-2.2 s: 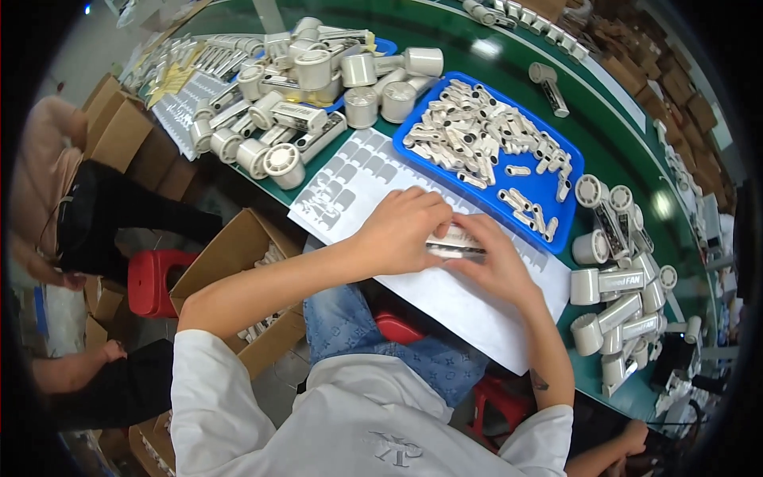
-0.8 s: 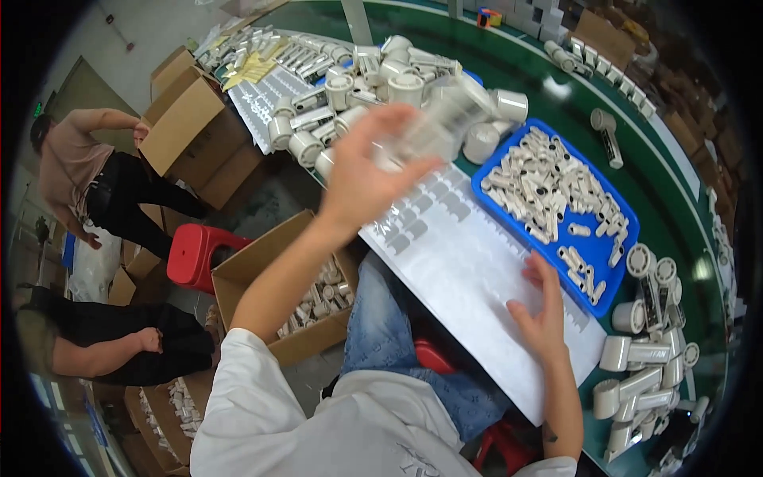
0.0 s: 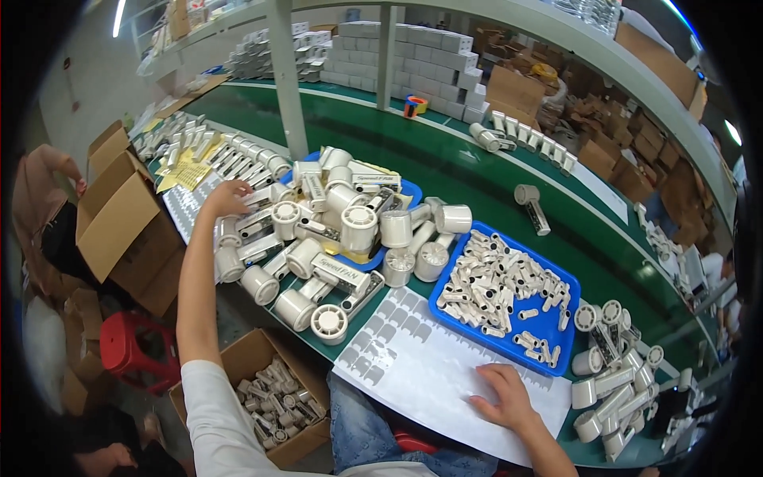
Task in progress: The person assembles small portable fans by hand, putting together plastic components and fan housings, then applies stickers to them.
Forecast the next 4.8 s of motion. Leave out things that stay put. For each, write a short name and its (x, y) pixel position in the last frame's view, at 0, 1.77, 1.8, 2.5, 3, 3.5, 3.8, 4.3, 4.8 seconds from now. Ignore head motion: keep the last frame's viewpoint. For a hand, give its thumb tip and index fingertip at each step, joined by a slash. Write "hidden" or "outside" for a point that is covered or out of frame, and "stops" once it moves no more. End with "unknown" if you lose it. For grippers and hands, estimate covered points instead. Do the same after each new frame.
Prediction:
white handheld fan: (533, 207) (526, 197) (535, 199) (506, 386) (454, 366) (471, 389) (485, 371) (490, 367) (491, 366)
small white plastic button panel: hidden hidden hidden hidden hidden (502, 338) (531, 339) (525, 358) (513, 350)
left hand: (244, 211)/(248, 194) (528, 195)/(524, 190) (533, 199)/(529, 194) (491, 413)/(475, 396) (494, 410)/(470, 392) (444, 390)/(461, 370) (464, 379)/(469, 360) (474, 377)/(477, 359) (479, 377)/(488, 353)
right hand: (471, 399)/(478, 370) (496, 337)/(497, 340) (497, 336)/(498, 339) (497, 337)/(497, 333) (497, 339)/(498, 332) (498, 344)/(499, 333) (516, 338)/(518, 326) (514, 358)/(517, 346) (514, 360)/(516, 345)

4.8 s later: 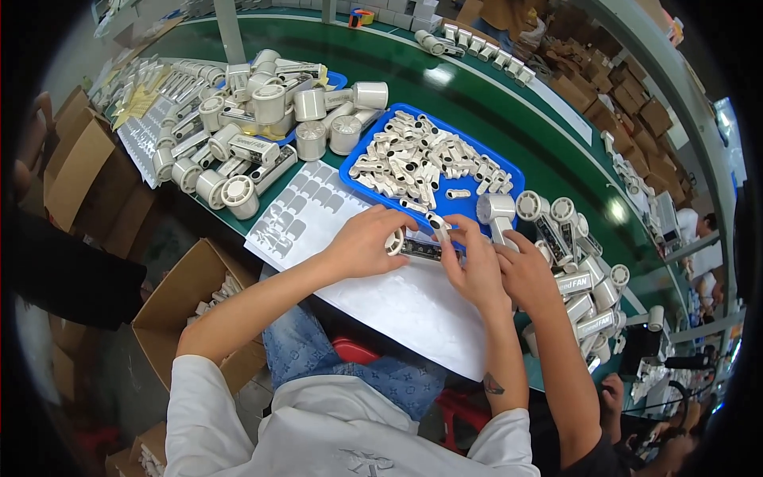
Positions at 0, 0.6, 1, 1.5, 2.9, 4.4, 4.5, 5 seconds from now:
white handheld fan: (414, 247) (411, 245) (409, 247) (407, 243) (408, 253) (216, 91) (221, 90) hidden
small white plastic button panel: (439, 230) (426, 242) (421, 247) (417, 243) hidden hidden hidden hidden
right hand: (441, 243)/(443, 224) (432, 251)/(430, 234) (429, 259)/(428, 243) (434, 253)/(429, 238) (405, 274)/(409, 238) (407, 281)/(411, 248) (406, 282)/(410, 250) (392, 275)/(396, 256)

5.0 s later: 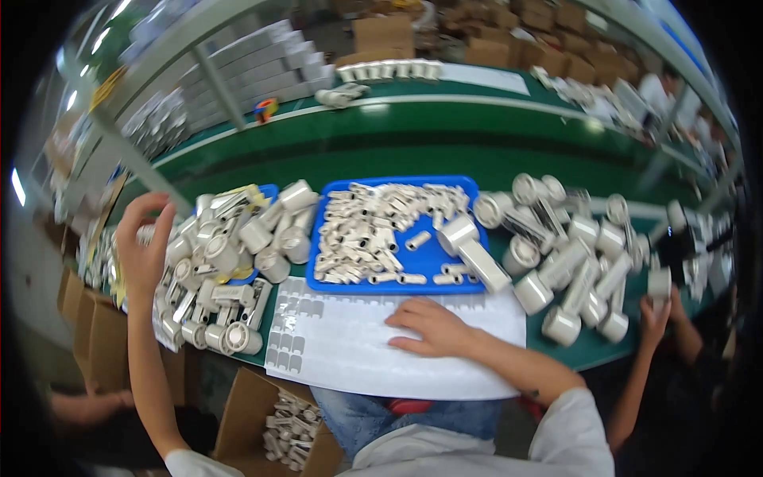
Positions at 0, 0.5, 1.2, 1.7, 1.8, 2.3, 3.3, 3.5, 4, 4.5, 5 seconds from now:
white handheld fan: (472, 250) (472, 250) (472, 250) (472, 250) (472, 250) (472, 250) (472, 250) (472, 250) (467, 243) (386, 343) (391, 332)
right hand: (394, 346)/(391, 326) (385, 342)/(389, 330) (380, 334)/(387, 325) (376, 334)/(383, 325) (376, 338)/(381, 330) (389, 349)/(396, 347) (425, 341)/(425, 332) (457, 316)/(459, 305) (483, 267)/(489, 237) (425, 350)/(405, 339) (460, 314)/(458, 303)

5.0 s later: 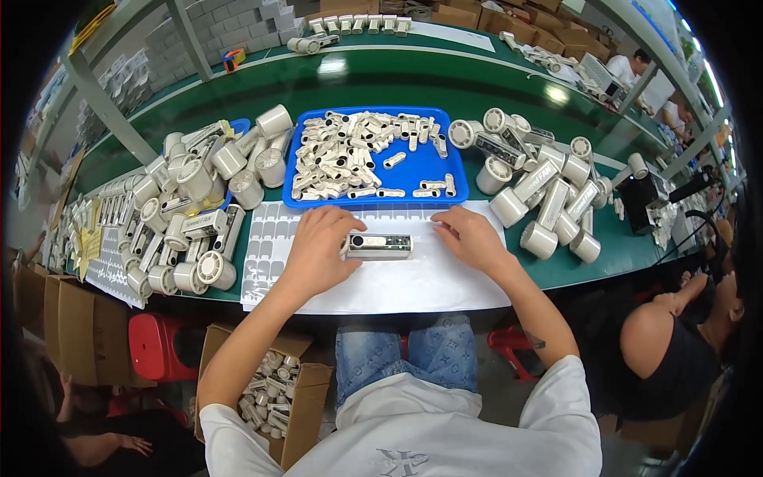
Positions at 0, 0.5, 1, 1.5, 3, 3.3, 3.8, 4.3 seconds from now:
white handheld fan: (372, 246) (356, 243) (362, 241) (366, 249) (373, 260) (372, 261) (374, 261) (386, 263)
left hand: (355, 257)/(361, 228) (366, 261)/(366, 237) (382, 259)/(383, 234) (395, 255)/(386, 237) (398, 267)/(387, 245) (399, 267)/(388, 246) (401, 268)/(388, 247) (409, 271)/(393, 253)

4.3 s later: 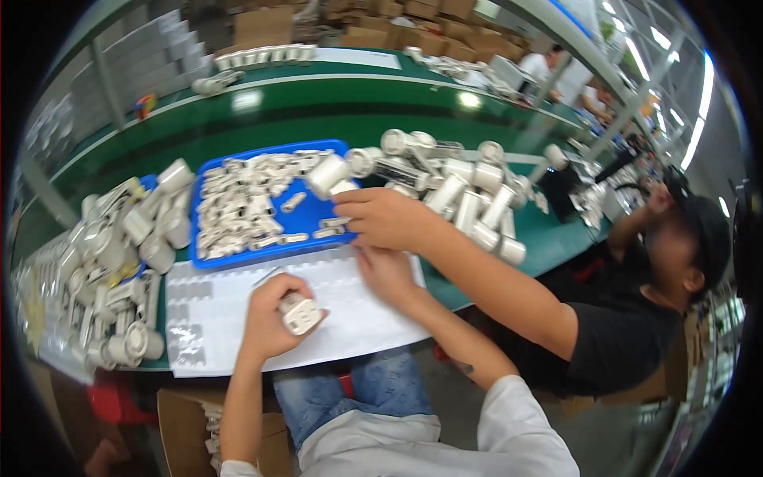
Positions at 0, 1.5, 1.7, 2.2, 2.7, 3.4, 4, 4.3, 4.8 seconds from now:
white handheld fan: (297, 311) hidden (300, 301) (302, 297) (294, 302) (313, 307) stops
gray sticker: hidden hidden hidden (383, 247) (365, 290) (313, 306) stops
right hand: (356, 255)/(353, 243) (384, 238)/(382, 232) (381, 240)/(380, 235) (385, 249)/(383, 244) (369, 289)/(375, 250) (322, 313)/(325, 277) stops

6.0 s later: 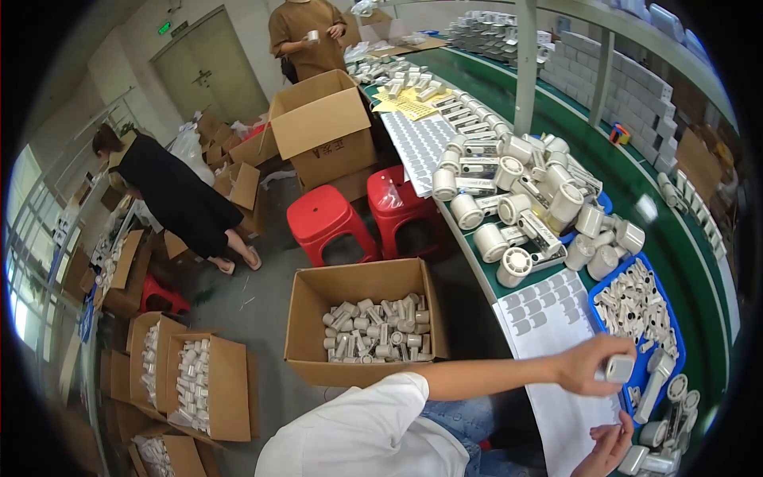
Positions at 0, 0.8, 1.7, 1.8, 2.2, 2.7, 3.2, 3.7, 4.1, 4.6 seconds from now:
white handheld fan: (615, 367) (514, 101) (488, 123) (489, 126) hidden hidden hidden hidden hidden hidden
gray sticker: (621, 368) (518, 99) (481, 126) hidden hidden hidden hidden hidden hidden hidden
white handheld fan: (656, 382) (656, 382) (656, 382) (656, 382) (656, 382) (656, 382) (658, 367) (659, 357) (654, 365) (616, 364)
left hand: (607, 396)/(620, 372) (527, 117)/(522, 93) (493, 132)/(486, 116) (493, 138)/(487, 122) (483, 128)/(481, 122) (480, 121)/(476, 115) (544, 141)/(550, 129) (571, 328)/(585, 322) (548, 345)/(569, 328) (547, 355)/(576, 320)
right hand: (615, 426)/(624, 410) (586, 456)/(595, 445) (586, 455)/(591, 447) (584, 455)/(589, 447) (593, 436)/(595, 430) (624, 422)/(638, 413) (629, 390)/(648, 388) (641, 378)/(653, 376) (638, 387)/(646, 392) (605, 397)/(626, 378)

